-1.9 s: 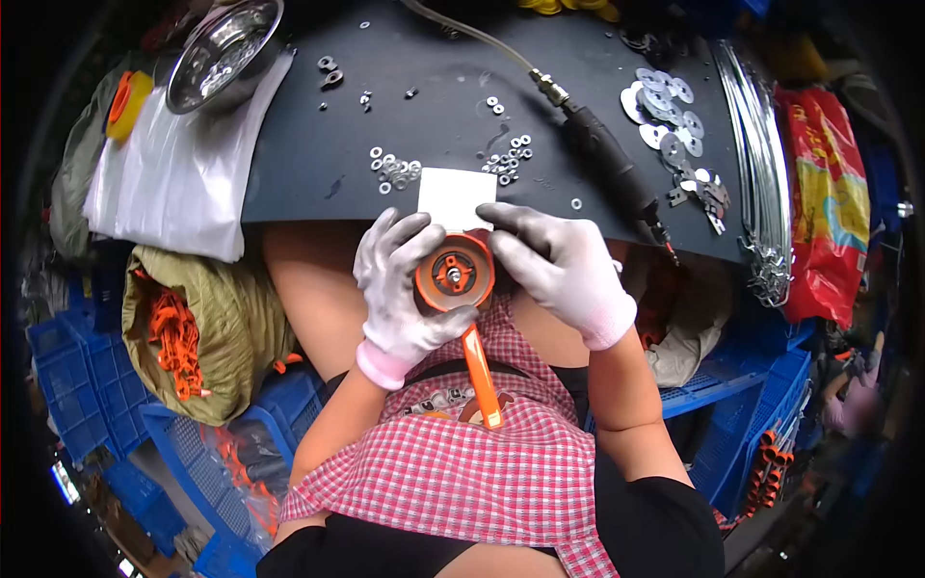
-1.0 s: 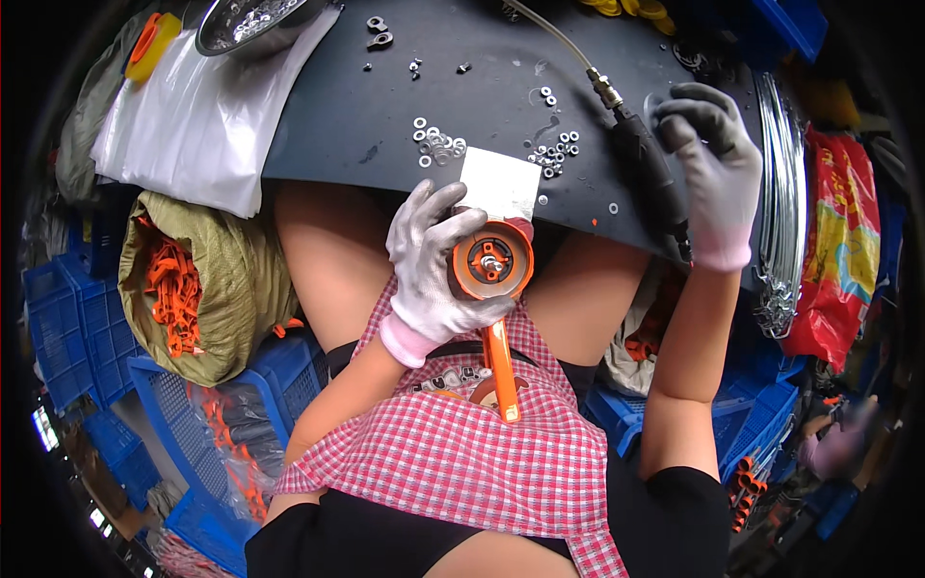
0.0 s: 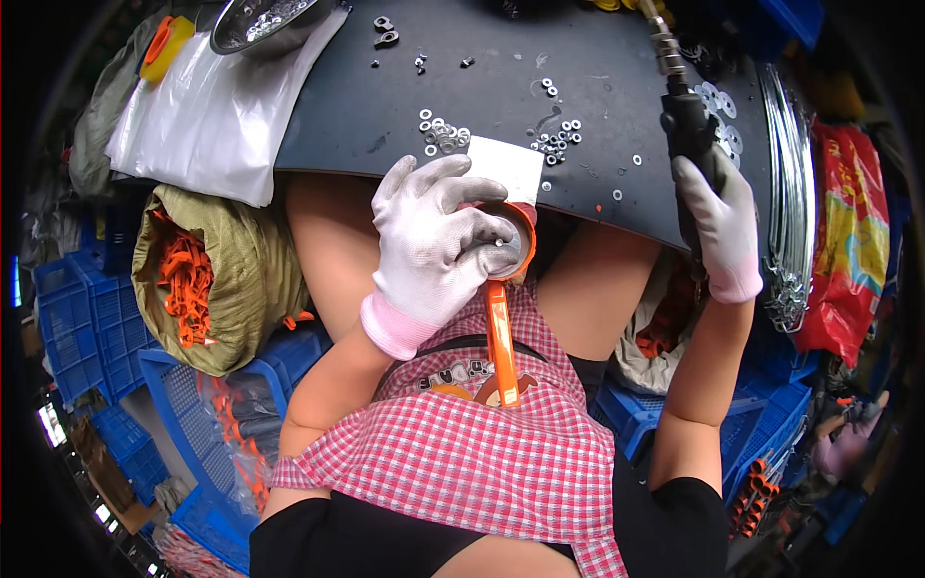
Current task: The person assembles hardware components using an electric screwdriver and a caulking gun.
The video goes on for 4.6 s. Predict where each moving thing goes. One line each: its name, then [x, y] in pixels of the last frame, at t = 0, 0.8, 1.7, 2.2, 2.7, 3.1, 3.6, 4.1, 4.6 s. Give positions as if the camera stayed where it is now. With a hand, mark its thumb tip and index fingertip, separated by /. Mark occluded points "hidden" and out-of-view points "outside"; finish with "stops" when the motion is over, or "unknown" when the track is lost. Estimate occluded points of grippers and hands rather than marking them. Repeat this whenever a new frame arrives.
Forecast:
orange caulking gun frame with steel rod: [500, 275] [497, 262] [465, 341] [465, 341] [465, 341] [494, 268] [500, 266] [505, 268] [511, 270]
black power screwdriver: [692, 152] [747, 308] [765, 321] [737, 306] [718, 313] [736, 336] [701, 296] [688, 271] [681, 253]
small metal screw: hidden hidden [530, 209] [526, 216] [531, 218] [569, 218] [532, 230] [526, 229] [524, 228]
left hand: [508, 259]/[498, 240] [524, 245]/[515, 200] [494, 170]/[523, 194] [479, 172]/[517, 202] [492, 189]/[522, 202] [491, 310]/[496, 263] [518, 355]/[508, 258] [510, 350]/[518, 257] [533, 337]/[530, 258]
right hand: [681, 163]/[679, 150] [780, 330]/[794, 237] [838, 426]/[853, 375] [833, 390]/[835, 344] [782, 462]/[806, 372] [804, 416]/[827, 378] [776, 343]/[777, 304] [767, 308]/[763, 261] [768, 295]/[754, 235]

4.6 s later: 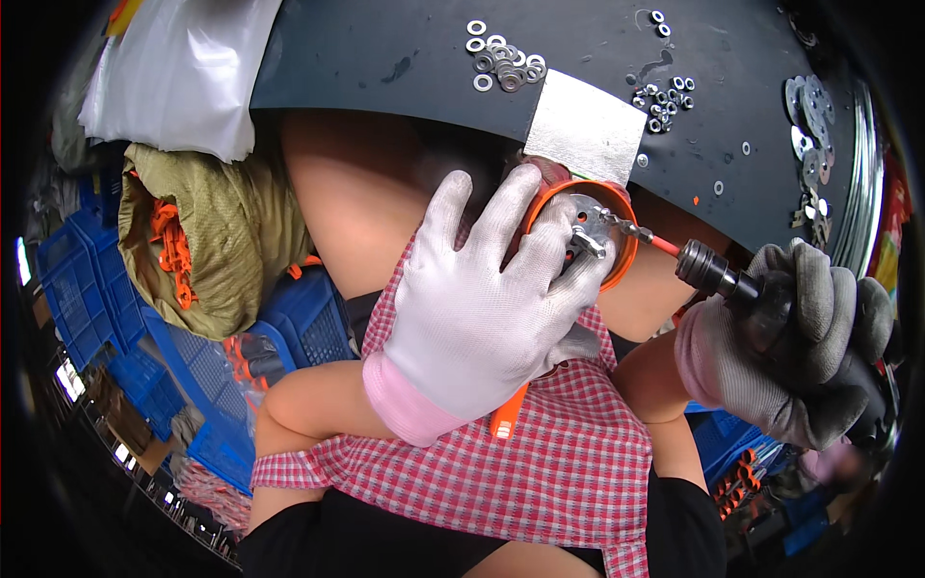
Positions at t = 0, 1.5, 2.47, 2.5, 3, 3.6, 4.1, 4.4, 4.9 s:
orange caulking gun frame with steel rod: [575, 263] [589, 258] [553, 254] [553, 254] [553, 254] [553, 254] [553, 254] [553, 254] [574, 263]
round metal disc with holes: [584, 231] [598, 223] [567, 214] [567, 214] [567, 214] hidden hidden hidden [581, 228]
black power screwdriver: [788, 321] [732, 343] [802, 446] [803, 443] [844, 418] [840, 471] [835, 475] [834, 464] [761, 431]
small metal screw: [604, 215] [551, 234] hidden hidden hidden hidden hidden hidden hidden
small metal screw: hidden hidden hidden hidden [692, 60] [660, 186] [668, 213] [664, 235] [570, 273]
left hand: [590, 354]/[604, 257] [577, 333]/[588, 264] [647, 91]/[630, 61] [645, 86]/[624, 55] [677, 43]/[651, 29] [586, 152]/[677, 194] [595, 157]/[673, 169] [591, 195]/[645, 188] [605, 272]/[624, 119]

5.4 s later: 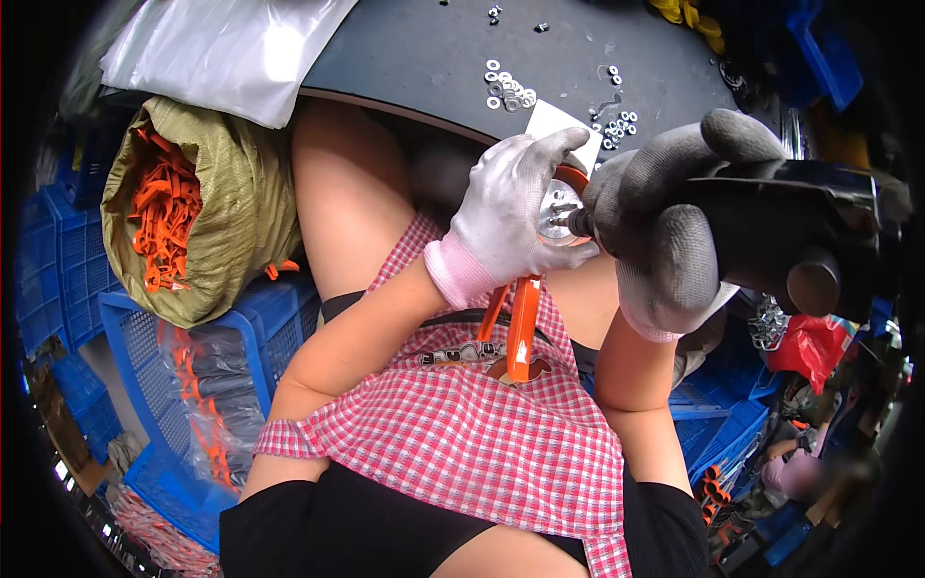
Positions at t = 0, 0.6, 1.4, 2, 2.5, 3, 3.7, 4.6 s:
orange caulking gun frame with steel rod: [530, 289] [548, 245] [548, 245] [548, 245] [548, 245] [548, 245] [557, 244] [535, 275]
black power screwdriver: [737, 231] [673, 126] [661, 143] stops
yellow plastic plunger disc: hidden hidden [679, 11] [692, 184] [662, 240] [645, 257] [606, 208] [566, 213]
left hand: [584, 241]/[584, 136] [494, 131]/[487, 105] [488, 146]/[481, 105] [464, 145]/[470, 120] [470, 133]/[473, 118] [463, 132]/[467, 120] [555, 277]/[567, 154] [552, 243]/[590, 173]
right hand: [646, 220]/[715, 98] [652, 139]/[684, 109] [683, 23]/[690, 6] [693, 201]/[705, 165] [689, 273]/[669, 209] [675, 289]/[644, 229] [577, 255]/[620, 180] [626, 144]/[635, 139]

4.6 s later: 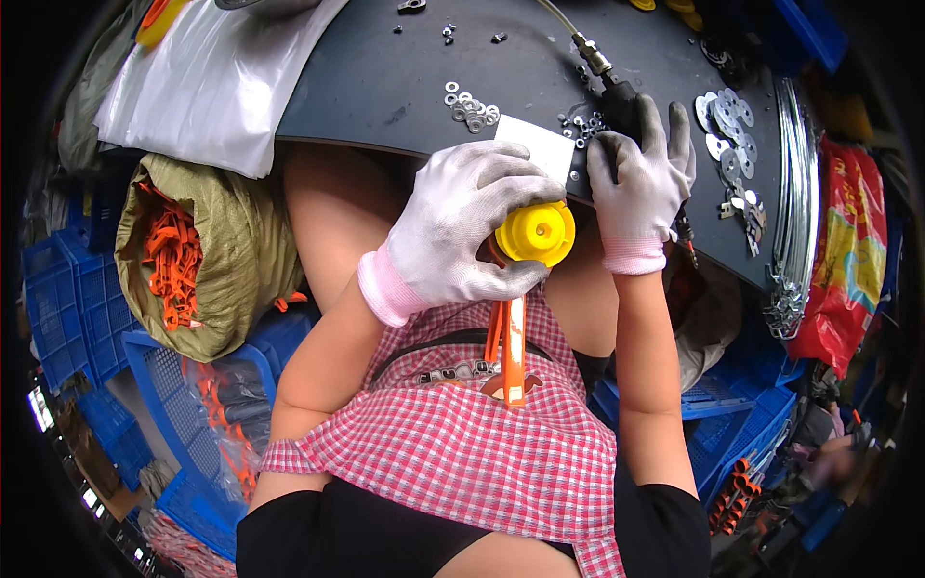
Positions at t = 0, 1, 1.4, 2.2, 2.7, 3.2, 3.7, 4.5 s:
orange caulking gun frame with steel rod: [512, 296] [520, 282] [517, 295] [751, 491] [789, 256] [822, 365] [738, 361] [639, 235]
yellow plastic plunger disc: [536, 231] [539, 232] [525, 236] [753, 250] [817, 260] [848, 388] [834, 423] [784, 307]
small metal nut: [596, 137] [550, 230] hidden hidden hidden hidden hidden hidden
left hand: [527, 262]/[555, 188] [544, 272]/[513, 129] [543, 264]/[481, 122] [376, 195]/[364, 241] [408, 247]/[398, 315] [461, 292]/[465, 305] [559, 279]/[522, 338] [432, 264]/[502, 273]
right hand: [604, 146]/[613, 140] [564, 269]/[584, 219] [538, 278]/[525, 194] [775, 472]/[800, 449] [741, 227]/[757, 247] [793, 384]/[816, 391] [704, 401]/[746, 413] [588, 477]/[589, 475]

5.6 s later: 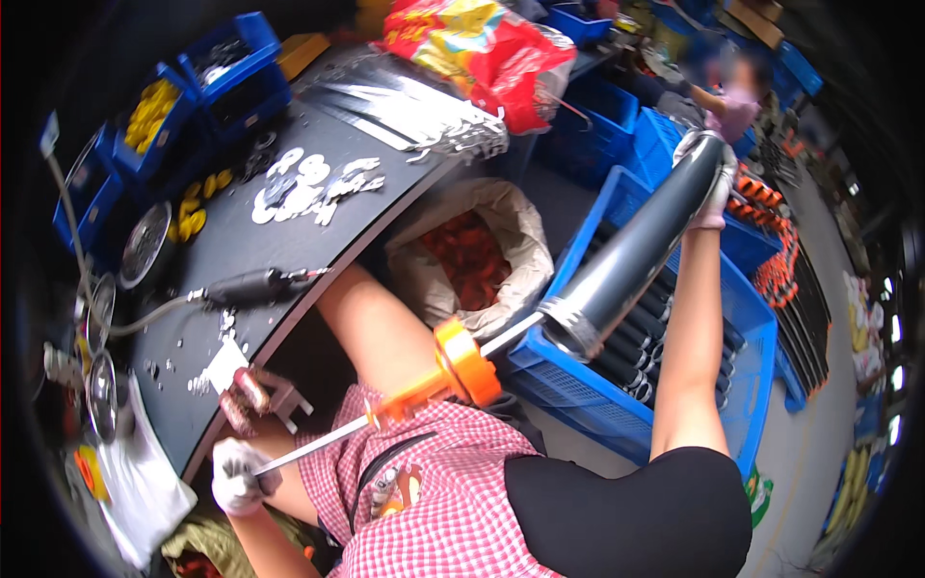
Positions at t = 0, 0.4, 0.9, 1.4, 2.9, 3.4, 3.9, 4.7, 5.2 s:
orange caulking gun frame with steel rod: [441, 379] [328, 332] [345, 384] hidden hidden hidden [199, 561] [202, 574] [218, 564]
dark metal barrel tube: [636, 249] [459, 207] [444, 222] [354, 254] hidden hidden [192, 352] [248, 365] [257, 374]
orange end cap: hidden hidden hidden hidden [725, 165] [717, 159] [242, 164] [296, 210] [303, 243]
left hand: [245, 483]/[261, 489] [284, 381]/[227, 343] [386, 373]/[312, 294] [266, 424]/[233, 394] unknown
right hand: [730, 147]/[715, 135] [401, 271]/[359, 235] [362, 353]/[332, 299] [469, 276]/[472, 271] [743, 156]/[723, 163] outside [255, 137]/[232, 178] [324, 265]/[265, 225] [313, 280]/[274, 211]

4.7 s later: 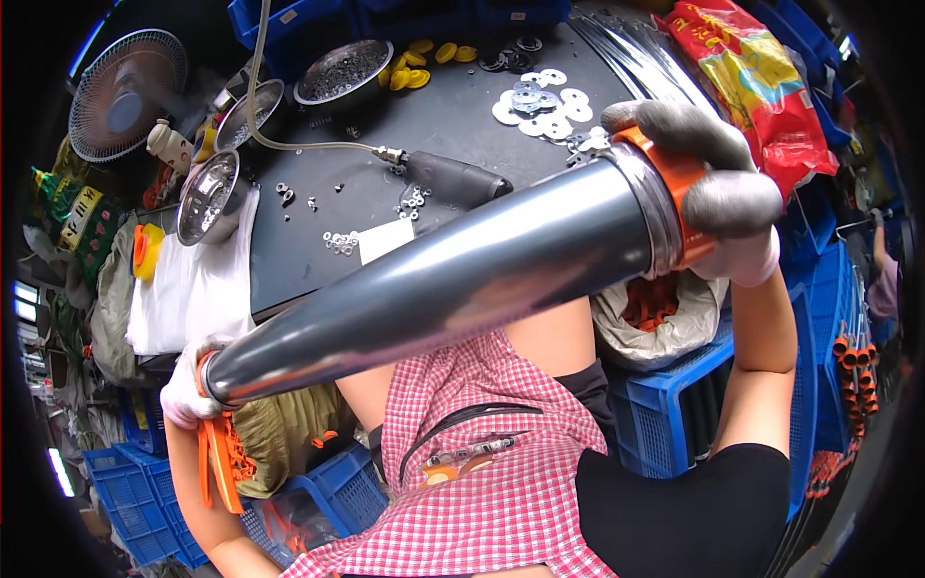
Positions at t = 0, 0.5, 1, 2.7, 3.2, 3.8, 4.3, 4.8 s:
orange caulking gun frame with steel rod: [215, 426] [242, 426] [229, 445] [240, 437] [233, 443] [255, 417] [275, 419] [372, 387]
dark metal barrel tube: [448, 282] [452, 297] [464, 349] [434, 310] [455, 337] [386, 342] [398, 350] [477, 399]
orange end cap: [673, 195] [656, 233] [674, 301] [627, 239] [659, 281] [654, 244] [636, 260] [592, 475]
left hand: [219, 411]/[233, 351] [255, 407]/[268, 353] [247, 430]/[266, 373] [250, 416]/[255, 363] [241, 422]/[260, 369] [278, 406]/[286, 361] [299, 410]/[293, 358] [385, 404]/[370, 352]
right hand: [640, 258]/[659, 197] [701, 320]/[594, 148] [644, 336]/[653, 332] [665, 317]/[578, 174] [656, 342]/[642, 295] [660, 320]/[631, 137] [650, 274]/[597, 212] [524, 426]/[469, 352]

